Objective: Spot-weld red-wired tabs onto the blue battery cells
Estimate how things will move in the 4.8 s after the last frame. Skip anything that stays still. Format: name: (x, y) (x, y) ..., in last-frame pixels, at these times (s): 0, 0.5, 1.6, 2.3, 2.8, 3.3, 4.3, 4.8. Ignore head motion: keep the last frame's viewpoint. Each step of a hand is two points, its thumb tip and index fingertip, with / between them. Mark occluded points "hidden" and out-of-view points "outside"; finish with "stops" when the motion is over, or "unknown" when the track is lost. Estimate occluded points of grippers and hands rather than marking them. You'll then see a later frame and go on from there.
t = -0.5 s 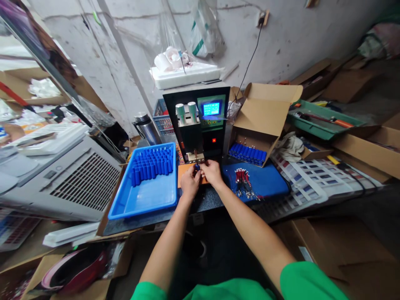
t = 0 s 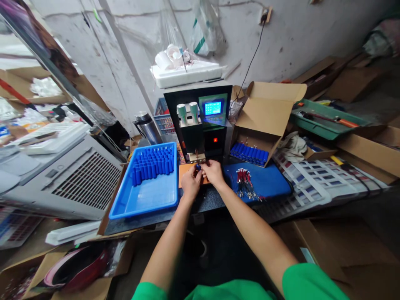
blue battery cell with wired tab: (198, 167) (198, 168) (223, 165) (233, 144) (241, 143) hidden hidden hidden
left hand: (201, 170)/(200, 167) (202, 170)/(202, 169) (213, 170)/(213, 163) (208, 170)/(208, 169) (210, 168)/(209, 168) (209, 168)/(209, 168) (220, 181)/(219, 177) (206, 179)/(206, 178)
right hand: (200, 163)/(202, 167) (200, 166)/(203, 169) (220, 163)/(218, 160) (230, 145)/(229, 143) (240, 143)/(237, 139) (231, 171)/(231, 168) (221, 168)/(224, 175) (214, 171)/(216, 176)

